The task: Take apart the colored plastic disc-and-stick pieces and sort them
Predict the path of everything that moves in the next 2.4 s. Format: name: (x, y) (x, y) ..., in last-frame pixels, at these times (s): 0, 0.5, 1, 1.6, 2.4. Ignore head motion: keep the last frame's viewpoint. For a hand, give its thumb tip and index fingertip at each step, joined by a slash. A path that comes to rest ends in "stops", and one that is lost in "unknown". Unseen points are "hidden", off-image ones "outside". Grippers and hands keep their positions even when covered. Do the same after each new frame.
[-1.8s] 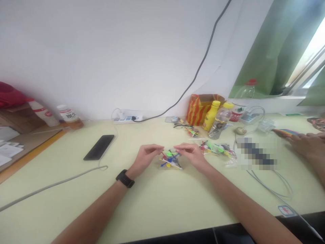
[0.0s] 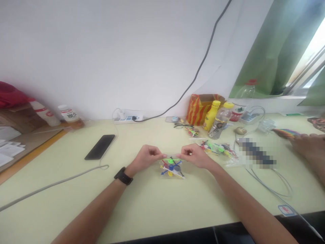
clear zip bag: (171, 167) (173, 166) (171, 169) (169, 167) (179, 146)
left hand: (166, 156)/(160, 160) (168, 154)/(163, 161) (171, 158)/(171, 161) (171, 155)/(170, 159) (163, 147)/(164, 147)
right hand: (176, 158)/(186, 161) (176, 156)/(176, 158) (173, 157)/(174, 161) (173, 155)/(172, 158) (186, 155)/(185, 158)

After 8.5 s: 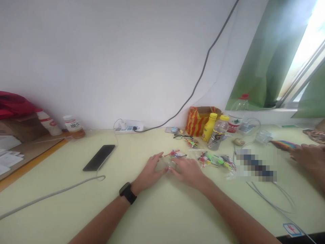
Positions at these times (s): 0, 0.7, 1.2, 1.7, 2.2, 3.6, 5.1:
clear zip bag: (175, 158) (173, 163) (172, 165) (166, 167) (165, 167) (165, 148) hidden
left hand: (168, 167)/(165, 153) (167, 171)/(171, 157) (163, 169)/(168, 157) (158, 157)/(154, 150) (160, 160)/(158, 155) (153, 154)/(152, 153) (149, 151)/(149, 148)
right hand: (173, 168)/(174, 163) (180, 162)/(179, 157) (179, 162)/(178, 157) (179, 163)/(178, 163) (178, 163)/(179, 167) (165, 145)/(159, 143) (148, 151)/(147, 149)

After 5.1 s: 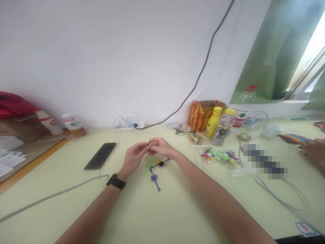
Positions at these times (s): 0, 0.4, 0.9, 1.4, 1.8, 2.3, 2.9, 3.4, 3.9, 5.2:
red plastic stick: (150, 144) (154, 145) hidden hidden hidden hidden (159, 151) stops
green plastic disc: (149, 165) (149, 165) (150, 163) (150, 146) (151, 145) (150, 146) (149, 151) stops
green plastic stick: (148, 170) (148, 170) (146, 164) (150, 152) (153, 144) (151, 144) (160, 145) hidden hidden hidden
yellow plastic disc: (157, 159) (157, 159) (157, 159) (157, 159) (157, 159) (157, 159) (157, 159) (158, 160) (152, 147) (145, 155)
yellow plastic stick: (156, 161) (156, 161) (156, 161) (156, 161) (156, 161) (156, 161) (156, 161) (158, 162) (153, 148) hidden
left hand: (149, 148)/(150, 145) (149, 149)/(145, 150) (142, 147)/(143, 146) (150, 150)/(148, 143) (151, 151)/(150, 142) (149, 149)/(150, 145) (151, 151)/(149, 151) (147, 152)/(147, 148) (149, 148)/(148, 142) (146, 156)/(147, 153)
right hand: (149, 148)/(148, 146) (156, 147)/(154, 147) (150, 164)/(149, 164) (148, 145)/(147, 146) (148, 147)/(150, 139) (150, 148)/(148, 146) (160, 147)/(156, 145) (159, 163)/(158, 161) (150, 144)/(153, 145) (162, 170)/(162, 165)

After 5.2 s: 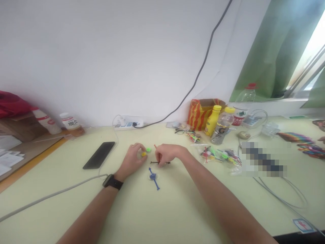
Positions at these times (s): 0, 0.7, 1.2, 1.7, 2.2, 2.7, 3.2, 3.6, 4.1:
black plastic disc: (161, 163) (149, 148) (149, 158) (146, 155) stops
black plastic stick: (159, 163) (149, 146) (160, 144) hidden hidden hidden hidden (161, 144) (161, 144)
white plastic disc: (166, 160) (166, 160) (166, 160) (166, 160) (156, 145) (148, 149) (147, 158) (140, 152) (141, 158)
white plastic stick: (167, 160) (167, 160) (167, 160) (165, 160) (158, 145) (151, 145) (164, 140) stops
blue plastic disc: (153, 177) (153, 177) (153, 177) (153, 177) (153, 177) (153, 177) (153, 177) (153, 176) (153, 158)
blue plastic stick: (154, 180) (154, 180) (154, 180) (154, 180) (154, 180) (154, 180) (154, 180) (154, 179) (153, 159)
left hand: (145, 155)/(146, 152) (149, 153)/(150, 146) (153, 160)/(149, 162) (149, 157)/(150, 150) (144, 155)/(145, 148) (149, 154)/(150, 146) (147, 159)/(143, 161) (140, 158)/(144, 152) (142, 159)/(144, 157)
right hand: (161, 169)/(161, 164) (150, 150)/(151, 149) (162, 150)/(162, 147) (164, 165)/(166, 159) (156, 151)/(159, 148) (152, 152)/(151, 148) (161, 144)/(159, 140) (151, 177)/(160, 169) (153, 168)/(157, 160)

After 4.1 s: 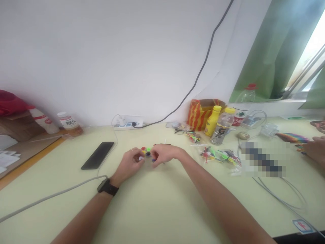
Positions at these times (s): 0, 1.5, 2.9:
red plastic stick: (157, 151) (157, 151) (151, 157)
green plastic stick: (160, 147) (160, 147) (153, 161)
yellow plastic stick: (163, 152) (163, 152) (152, 159)
blue plastic stick: (153, 160) (163, 137) hidden
left hand: (141, 159)/(144, 158) (152, 162)/(148, 164) (153, 168)/(152, 147)
right hand: (153, 168)/(156, 161) (163, 142)/(160, 140) (153, 156)/(152, 153)

